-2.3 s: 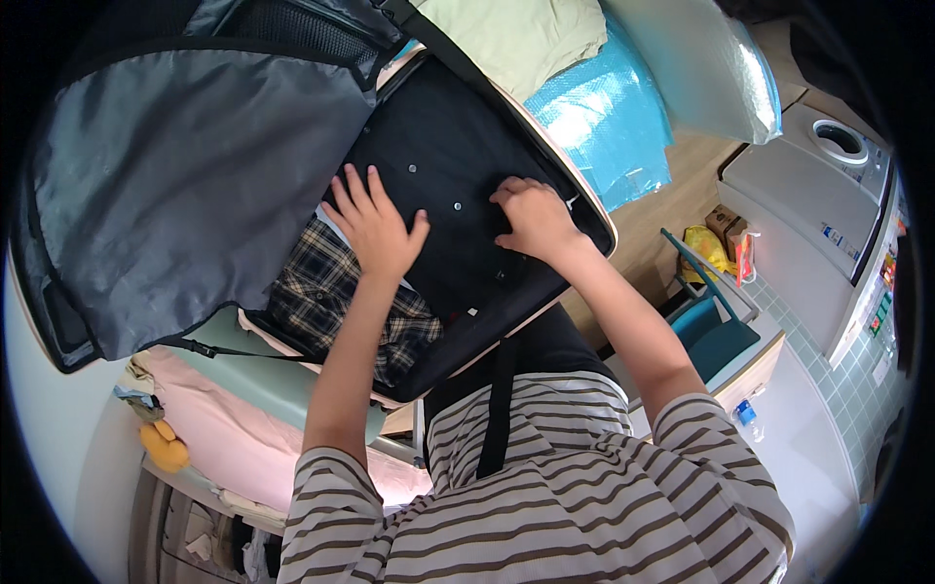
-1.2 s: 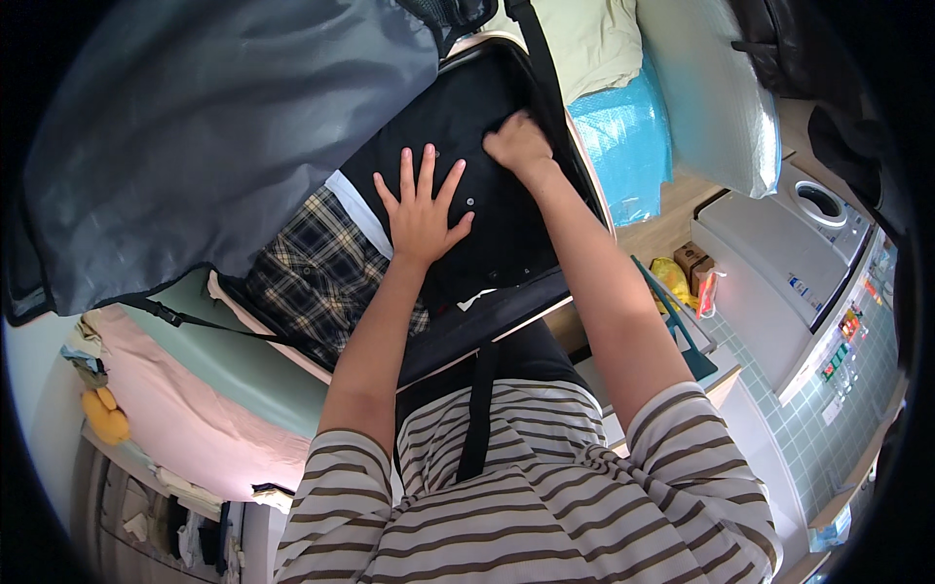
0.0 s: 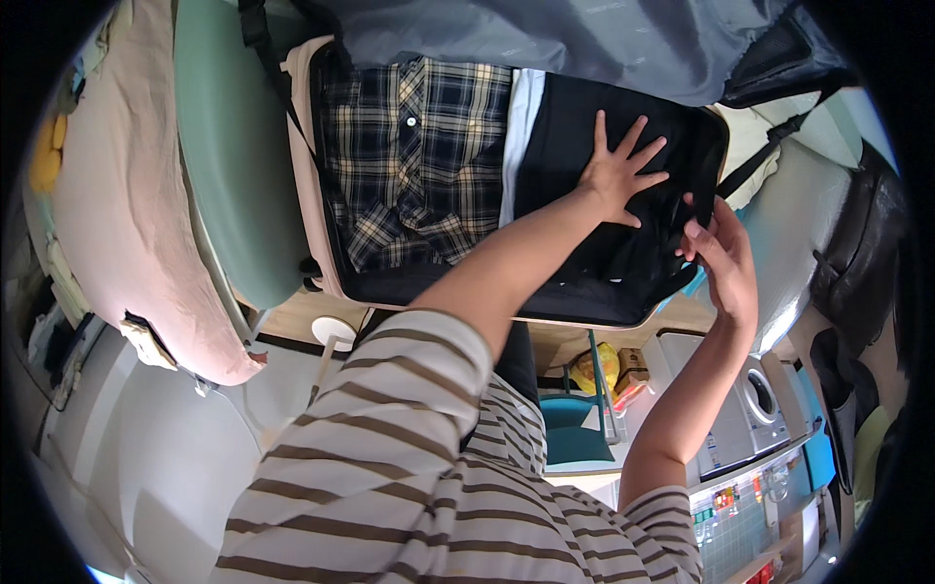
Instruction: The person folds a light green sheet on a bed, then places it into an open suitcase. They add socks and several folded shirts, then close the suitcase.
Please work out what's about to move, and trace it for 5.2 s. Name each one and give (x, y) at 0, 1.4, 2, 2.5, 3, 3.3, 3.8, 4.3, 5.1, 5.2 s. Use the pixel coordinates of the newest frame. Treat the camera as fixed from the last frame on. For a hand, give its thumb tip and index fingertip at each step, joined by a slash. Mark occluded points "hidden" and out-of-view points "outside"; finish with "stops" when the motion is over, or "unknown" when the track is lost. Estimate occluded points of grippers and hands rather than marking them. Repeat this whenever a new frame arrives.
black buckle strap: hidden (387, 142) (351, 172) (394, 215) (364, 252) (400, 201) (443, 181) (444, 175) stops
black buckle strap: (687, 241) (607, 208) (607, 208) (607, 208) (607, 208) (607, 208) (607, 208) (600, 233) (545, 168) (545, 168)
left hand: (637, 219)/(665, 176) (333, 176)/(338, 200) (306, 157)/(331, 176) (378, 249)/(374, 232) (388, 279)/(398, 264) (418, 221)/(426, 232) (458, 184)/(460, 203) (465, 179)/(470, 191) (467, 175)/(474, 184) (468, 174)/(474, 184)
right hand: (690, 225)/(686, 203) (346, 95)/(333, 112) (370, 148)/(388, 166) (400, 209)/(394, 230) (385, 208)/(365, 175) (390, 216)/(367, 180) (444, 236)/(446, 220) (572, 233)/(597, 228) (586, 164)/(639, 137) (565, 163)/(595, 126)

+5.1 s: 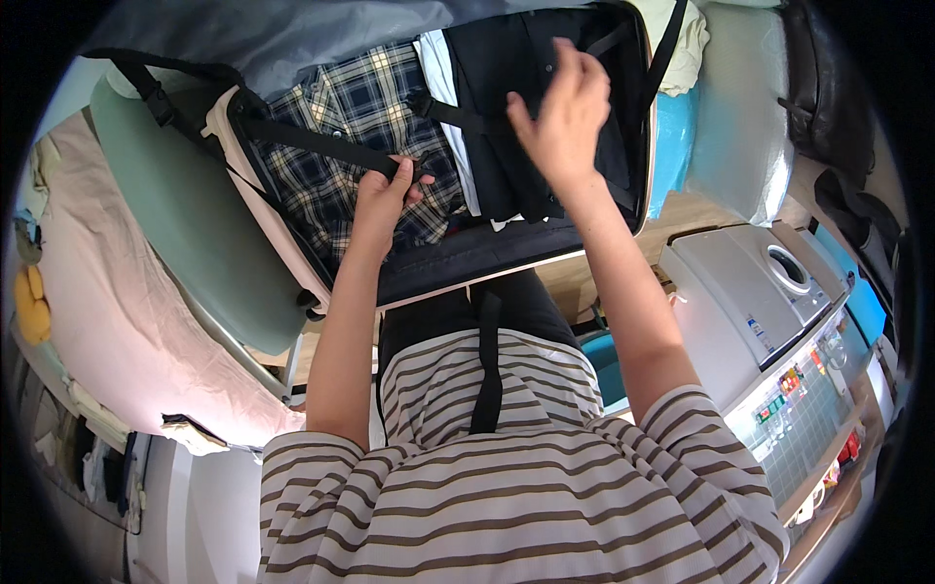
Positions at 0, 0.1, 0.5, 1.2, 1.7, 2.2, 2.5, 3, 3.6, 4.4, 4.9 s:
pink hard-shell suitcase: (438, 139) (438, 139) (438, 139) (438, 139) (438, 139) (438, 139) (438, 139) (405, 96) (410, 131) (465, 125) (475, 137)
black buckle strap: (380, 164) (381, 161) (369, 157) (375, 167) (381, 165) (391, 158) (388, 141) (379, 155) (379, 155) hidden hidden
black buckle strap: (475, 121) (475, 121) (481, 152) (476, 152) (479, 154) (481, 152) (498, 147) (498, 147) (498, 147) hidden hidden
left hand: (408, 157)/(419, 163) (408, 155)/(419, 163) (389, 149)/(408, 161) (392, 158)/(415, 169) (398, 157)/(420, 170) (416, 154)/(431, 178) (421, 148)/(410, 161) (288, 218)/(285, 206) (331, 199)/(321, 178) (345, 276)/(349, 268) (230, 125)/(242, 101)
right hand: (513, 100)/(549, 53) (492, 107)/(503, 61) (438, 163)/(441, 163) (439, 151)/(454, 162) (437, 153)/(456, 164) (440, 155)/(463, 163) (427, 19)/outside unknown

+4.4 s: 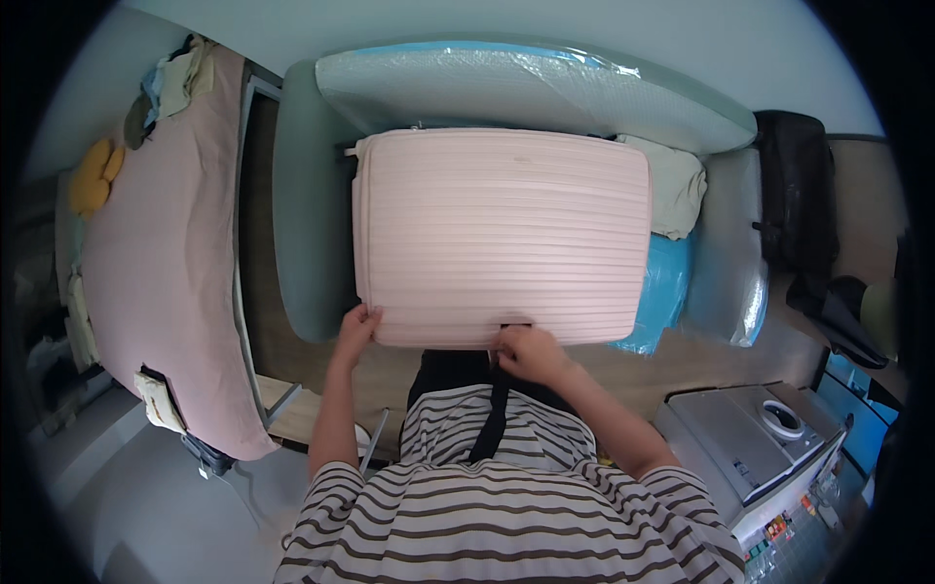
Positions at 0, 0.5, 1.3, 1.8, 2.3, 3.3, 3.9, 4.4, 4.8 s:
left hand: (381, 309)/(384, 309) (356, 161)/(370, 150) (401, 127)/(397, 123) (408, 126)/(408, 124) (356, 147)/(359, 148) (390, 349)/(385, 352) (474, 346)/(479, 351) (473, 334)/(481, 332) (467, 341)/(485, 330)
right hand: (509, 350)/(506, 340) (641, 154)/(636, 149) (659, 161)/(656, 159) (655, 241)/(660, 248) (637, 349)/(639, 354) (565, 355)/(568, 359) (558, 349)/(553, 350) (646, 248)/(630, 247) (632, 243)/(614, 245)

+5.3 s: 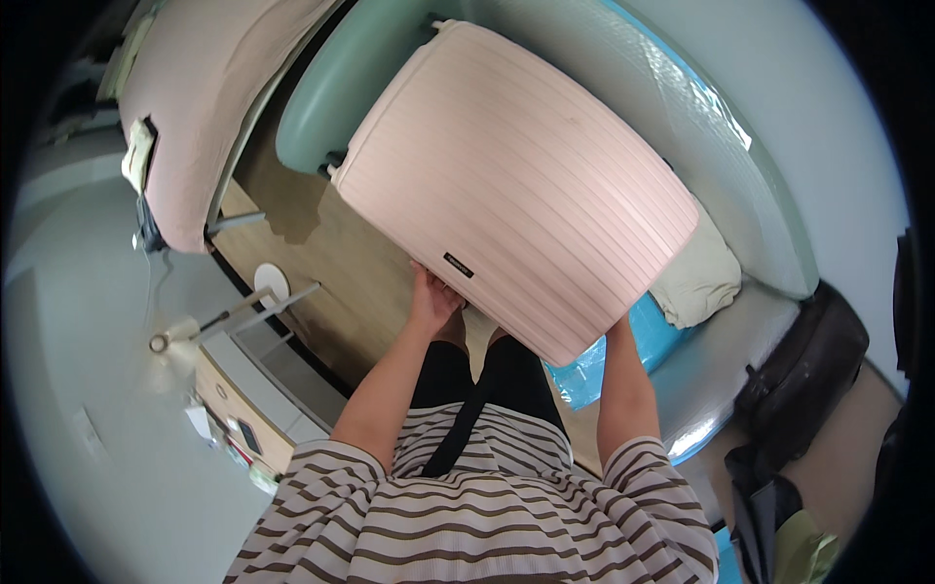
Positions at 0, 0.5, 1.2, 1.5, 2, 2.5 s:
pink hard-shell suitcase: (514, 190) (527, 198) (533, 200) (524, 207) (512, 244) (517, 238)
left hand: (414, 258)/(448, 260) (450, 277)/(463, 275) (443, 264)/(462, 272) (433, 276)/(448, 287) (428, 304)/(440, 317) (448, 311)/(445, 302)
right hand: (624, 275)/(602, 264) (638, 282)/(608, 271) (646, 292)/(616, 279) (641, 315)/(612, 297) (605, 343)/(592, 316) (641, 324)/(610, 309)

